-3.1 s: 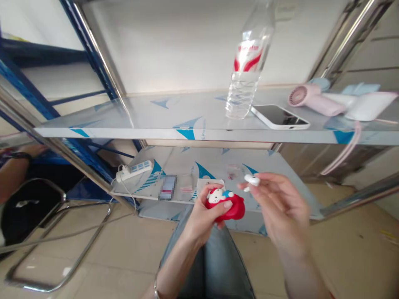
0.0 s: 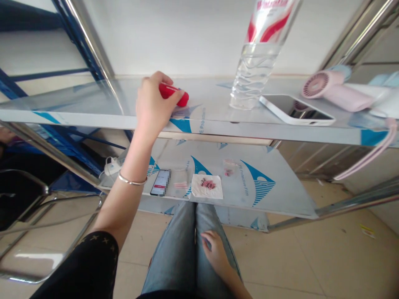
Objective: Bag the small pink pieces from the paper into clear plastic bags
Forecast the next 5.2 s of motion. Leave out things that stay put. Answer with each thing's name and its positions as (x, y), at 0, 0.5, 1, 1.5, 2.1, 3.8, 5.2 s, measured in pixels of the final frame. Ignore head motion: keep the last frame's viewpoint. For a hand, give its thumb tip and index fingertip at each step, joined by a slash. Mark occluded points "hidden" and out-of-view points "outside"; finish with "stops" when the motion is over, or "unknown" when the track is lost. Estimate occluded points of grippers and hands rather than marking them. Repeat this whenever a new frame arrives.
small clear plastic bag: hidden hidden hidden (179, 179) (201, 206) (199, 206) (204, 204)
right hand: (205, 240)/(200, 236) (202, 231)/(197, 230) (201, 224)/(196, 223) (201, 224)/(196, 223) (202, 212)/(198, 217) (199, 211)/(199, 217) (201, 206)/(200, 201)

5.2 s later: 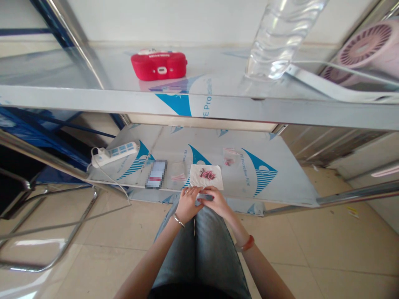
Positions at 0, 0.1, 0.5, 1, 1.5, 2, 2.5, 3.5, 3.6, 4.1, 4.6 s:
small clear plastic bag: (203, 197) (202, 196) (198, 190) (197, 186) (198, 182) stops
left hand: (201, 203)/(204, 189) (203, 202)/(203, 188) (200, 195)/(193, 182) (200, 193)/(197, 180) (200, 190)/(195, 177) (199, 189)/(196, 177) (198, 191)/(195, 176) (198, 190)/(195, 177) (196, 190)/(195, 177) (196, 189)/(194, 177) (200, 187)/(197, 177)
right hand: (200, 199)/(199, 194) (201, 195)/(200, 194) (209, 181)/(211, 182) (209, 180)/(210, 180) (209, 175)/(208, 175) (211, 178)/(211, 178) (209, 179)/(209, 180) (208, 177)/(206, 175) (206, 180)/(205, 179) (206, 177)/(205, 177) (200, 176)/(200, 171)

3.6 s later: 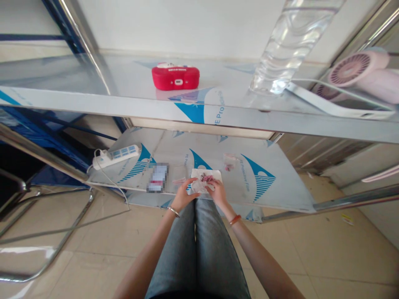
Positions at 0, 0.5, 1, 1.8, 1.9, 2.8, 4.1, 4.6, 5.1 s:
right hand: (207, 185)/(206, 183) (207, 182)/(206, 181) (203, 179)/(203, 175) (212, 182)/(212, 183) (211, 182)/(211, 183) (205, 172)/(205, 172) (206, 182)/(205, 182) (209, 176)/(209, 176) (207, 185)/(208, 184)

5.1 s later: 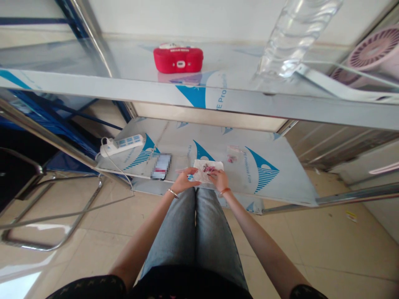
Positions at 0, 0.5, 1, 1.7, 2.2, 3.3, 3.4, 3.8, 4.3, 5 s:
small clear plastic bag: (199, 177) (201, 176) (199, 176) (202, 180) (206, 180) (207, 179) (207, 179) (206, 180) stops
left hand: (201, 184)/(199, 171) (202, 184)/(198, 172) (203, 177)/(195, 171) (204, 173)/(201, 175) (202, 170)/(199, 174) (205, 173)/(205, 176) (205, 174)/(204, 177) (204, 175)/(204, 178) stops
right hand: (209, 175)/(210, 175) (207, 167)/(207, 167) (199, 183)/(201, 169) (207, 178)/(205, 175) (212, 173)/(211, 172) (211, 174)/(209, 174) (209, 175)/(207, 175) (208, 175)/(207, 176) stops

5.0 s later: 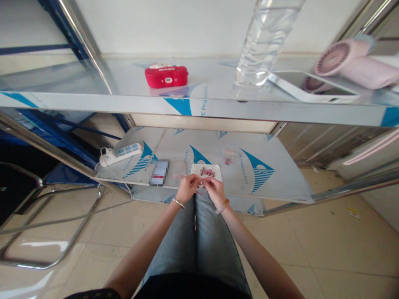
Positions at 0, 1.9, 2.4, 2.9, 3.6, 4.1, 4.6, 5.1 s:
small clear plastic bag: (201, 184) (231, 170) (232, 157) stops
left hand: (200, 180)/(201, 183) (227, 167)/(226, 168) unknown
right hand: (202, 180)/(202, 182) (233, 169)/(232, 169) (233, 152)/(232, 153) (233, 157)/(233, 151) (192, 184)/(188, 179) (198, 192)/(194, 189) (201, 193)/(198, 191) (197, 193)/(195, 193)

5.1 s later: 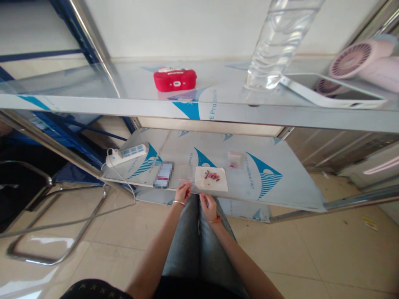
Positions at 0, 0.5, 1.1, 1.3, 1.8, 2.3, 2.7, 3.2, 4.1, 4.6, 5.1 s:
small clear plastic bag: (185, 178) (196, 192) (198, 197) (199, 196) (199, 191) (201, 191) (197, 192) (198, 186) (195, 182) stops
left hand: (192, 183)/(190, 186) (199, 194)/(196, 198) (190, 189)/(190, 195) (196, 195)/(194, 200) (204, 192)/(195, 193) (208, 193)/(203, 196) (199, 190)/(197, 194) (198, 187)/(196, 191) (198, 187)/(197, 189) (199, 190)/(197, 191) (201, 193)/(201, 191)
right hand: (202, 197)/(199, 196) (202, 198)/(200, 197) (200, 197)/(200, 201) (199, 197)/(200, 202) (200, 192)/(202, 196) (202, 190)/(204, 194) (198, 187)/(200, 194) (199, 184)/(203, 193) (201, 182)/(204, 185) (202, 181)/(203, 190) unknown

